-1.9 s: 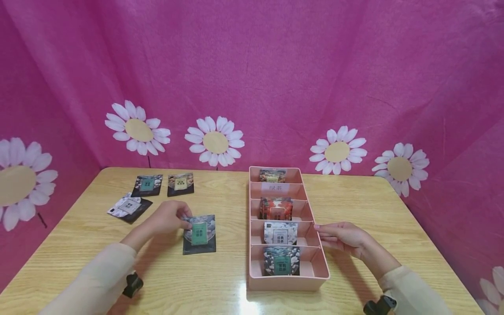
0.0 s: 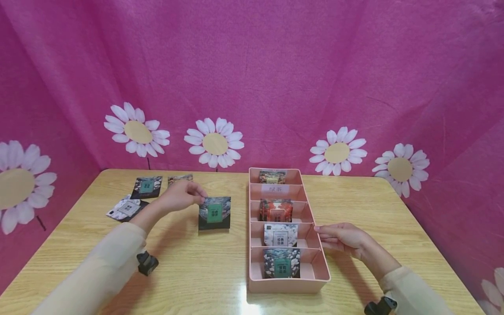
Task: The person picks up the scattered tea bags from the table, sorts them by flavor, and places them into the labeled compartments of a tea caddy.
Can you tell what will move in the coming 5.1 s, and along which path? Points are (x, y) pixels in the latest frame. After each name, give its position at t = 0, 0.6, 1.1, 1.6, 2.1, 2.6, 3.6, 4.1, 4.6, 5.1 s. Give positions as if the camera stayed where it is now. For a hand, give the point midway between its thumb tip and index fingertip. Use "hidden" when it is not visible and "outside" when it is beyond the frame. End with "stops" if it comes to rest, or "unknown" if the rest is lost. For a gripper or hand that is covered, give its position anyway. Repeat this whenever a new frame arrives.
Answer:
dark tea bag with green label: (214, 214) (224, 203) (231, 194) (242, 182) (259, 177) (271, 174) (274, 185) (276, 191) stops
left hand: (210, 197) (219, 188) (226, 178) (239, 167) (256, 161) (267, 159) (269, 170) (268, 177) stops

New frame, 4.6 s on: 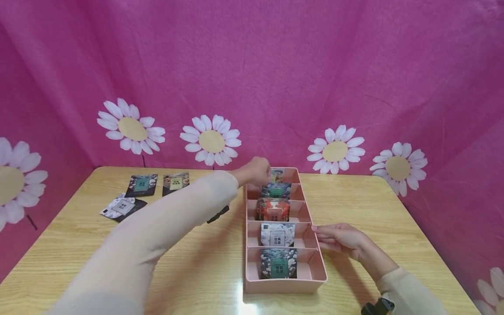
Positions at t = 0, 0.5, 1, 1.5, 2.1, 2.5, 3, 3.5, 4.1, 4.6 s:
dark tea bag with yellow label: (176, 184) (176, 184) (176, 184) (176, 184) (181, 184) (185, 189) (198, 210) (204, 235) (203, 238) (205, 234)
left hand: (266, 177) (265, 177) (243, 171) (193, 179) (182, 192) (187, 197) (198, 216) (211, 242) (205, 219) (202, 219)

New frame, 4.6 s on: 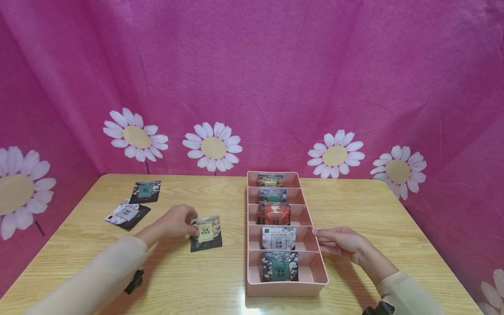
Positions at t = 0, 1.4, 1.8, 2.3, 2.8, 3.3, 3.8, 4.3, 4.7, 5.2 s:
dark tea bag with yellow label: (206, 233) (208, 227) (209, 227) (214, 223) (218, 217) (220, 211) (228, 195) (240, 181) (251, 176) (262, 169)
left hand: (204, 223) (207, 213) (207, 211) (210, 206) (213, 201) (216, 194) (223, 181) (237, 166) (247, 160) (258, 155)

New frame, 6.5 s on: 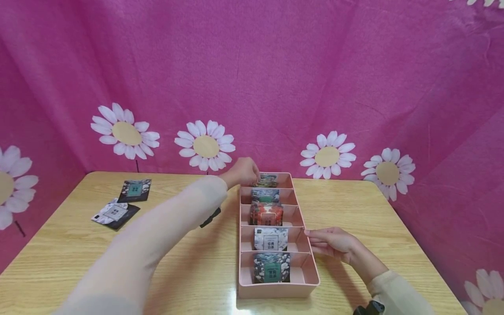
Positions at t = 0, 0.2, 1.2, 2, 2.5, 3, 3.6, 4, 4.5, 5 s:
floral tea bag with teal label: (135, 190) (135, 190) hidden hidden (153, 189) (174, 197) (186, 218) stops
left hand: (259, 180) (259, 180) (200, 174) unknown

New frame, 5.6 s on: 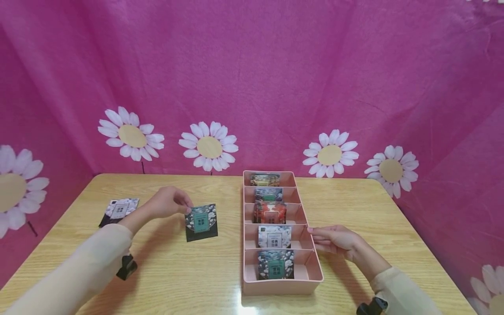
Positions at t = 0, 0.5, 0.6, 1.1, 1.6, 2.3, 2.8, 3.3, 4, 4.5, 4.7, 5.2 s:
floral tea bag with teal label: (201, 222) (204, 219) (206, 219) (222, 222) (254, 232) (281, 261) (278, 268) (274, 267) stops
white and black tea bag: (119, 211) (119, 211) (119, 211) (119, 211) (119, 211) (119, 211) (119, 211) (119, 211) (119, 211) (120, 211) (121, 211) (158, 216)
left hand: (197, 207) (200, 205) (201, 204) (215, 205) (244, 213) (272, 239) (270, 250) (262, 236) (155, 191) unknown

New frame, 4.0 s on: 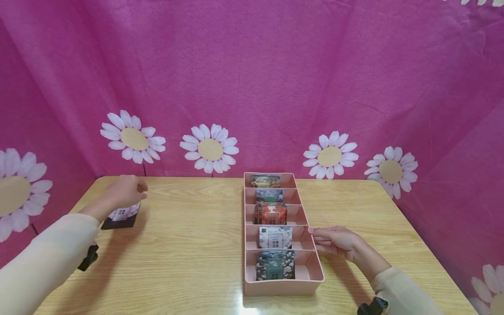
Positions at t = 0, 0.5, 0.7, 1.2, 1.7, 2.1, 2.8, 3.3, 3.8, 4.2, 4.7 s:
white and black tea bag: (121, 214) (123, 213) (123, 213) (160, 217) (200, 234) (200, 235) (198, 234) (204, 238) (213, 236) (212, 228) (215, 218)

